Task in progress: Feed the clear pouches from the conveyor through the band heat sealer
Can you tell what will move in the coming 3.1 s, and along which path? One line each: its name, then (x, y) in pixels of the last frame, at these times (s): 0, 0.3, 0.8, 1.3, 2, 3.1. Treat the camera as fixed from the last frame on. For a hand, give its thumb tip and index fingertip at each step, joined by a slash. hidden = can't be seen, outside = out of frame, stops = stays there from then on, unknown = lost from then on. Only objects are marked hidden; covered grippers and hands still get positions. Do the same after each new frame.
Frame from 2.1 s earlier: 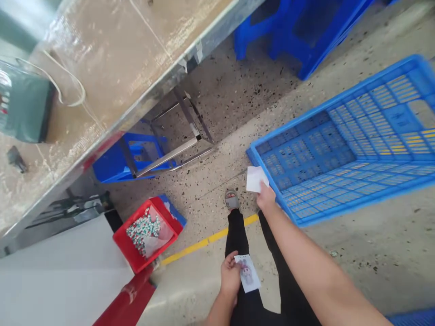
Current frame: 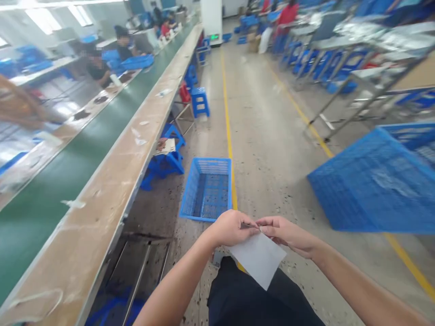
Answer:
white paper sheet: (260, 257) outside outside outside hidden hidden
left hand: (257, 230)/(262, 233) (399, 279)/(413, 281) outside outside unknown
right hand: (259, 229)/(253, 228) (413, 282)/(370, 255) outside outside unknown

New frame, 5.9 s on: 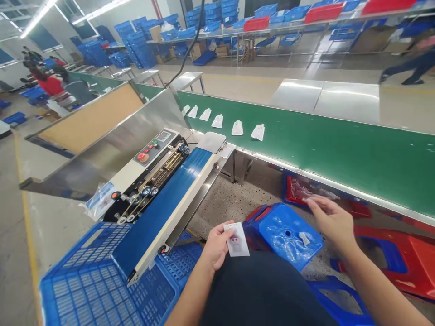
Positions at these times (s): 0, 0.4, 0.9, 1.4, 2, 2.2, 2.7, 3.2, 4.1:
small pouch with picture card: (237, 239) (236, 234) (243, 243) (245, 252) (200, 320) outside outside hidden hidden
left hand: (234, 227)/(233, 221) (237, 218)/(241, 216) (242, 226)/(248, 225) (245, 234)/(248, 229) (198, 305)/(199, 294) outside outside outside (196, 246)/(199, 247)

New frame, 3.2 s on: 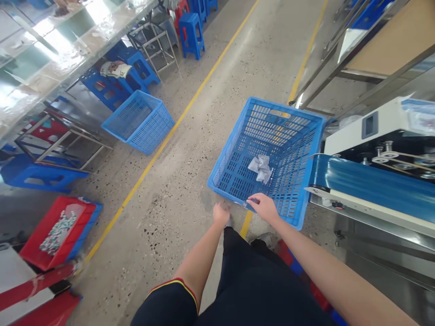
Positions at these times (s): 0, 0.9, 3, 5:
left hand: (230, 206)/(228, 202) (373, 242)/(340, 230) outside outside
right hand: (249, 200)/(248, 200) (371, 285)/(369, 278) outside outside

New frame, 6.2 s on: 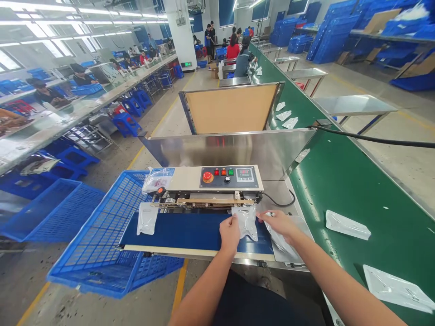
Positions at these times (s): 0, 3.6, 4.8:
clear plastic pouch: (282, 241) (164, 220) hidden
clear plastic pouch: hidden outside (265, 224)
left hand: (238, 212)/(240, 223) (248, 234)/(244, 231) (252, 208)/(250, 222)
right hand: (255, 214)/(261, 220) (400, 297)/(396, 301) (264, 210)/(274, 217)

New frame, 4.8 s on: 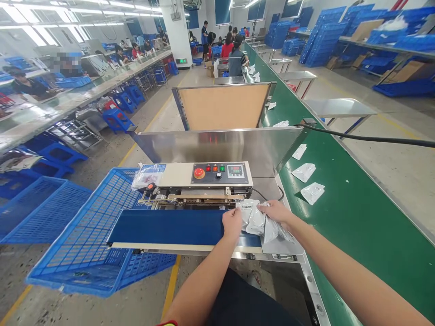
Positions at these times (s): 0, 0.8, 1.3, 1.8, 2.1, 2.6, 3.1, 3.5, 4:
clear plastic pouch: (250, 216) (117, 217) (117, 217) (117, 217) (117, 217) hidden hidden hidden hidden
clear plastic pouch: (273, 234) (258, 223) (255, 215) (223, 216) (204, 218) (204, 218) (204, 218) (204, 218) hidden
clear plastic pouch: hidden (281, 246) (275, 234) (266, 237) (254, 225) (264, 227) (254, 215) (226, 216) (192, 216)
clear plastic pouch: hidden (301, 259) (293, 241) (282, 248) (281, 246) (291, 247) (280, 235) (275, 241) (256, 226)
left hand: (242, 204)/(240, 218) (249, 213)/(254, 226) (248, 206)/(247, 216) (233, 223)/(225, 212) (255, 220)/(258, 214) (256, 211)/(256, 224) (248, 204)/(246, 210) (213, 208)/(213, 209) (254, 219)/(260, 222)
right hand: (253, 206)/(262, 212) (267, 219)/(265, 221) (263, 211)/(268, 215) (254, 213)/(256, 218) (258, 210)/(257, 210) (271, 217)/(273, 220) (256, 207)/(262, 211) (256, 210)/(258, 216) (263, 211)/(257, 210)

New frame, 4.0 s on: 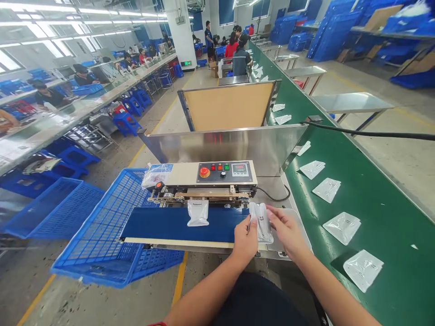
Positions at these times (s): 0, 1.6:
clear plastic pouch: (260, 223) (201, 210)
clear plastic pouch: (363, 269) (386, 318)
left hand: (259, 217)/(265, 220) (191, 230)/(192, 223)
right hand: (268, 208)/(262, 208) (392, 288)/(397, 301)

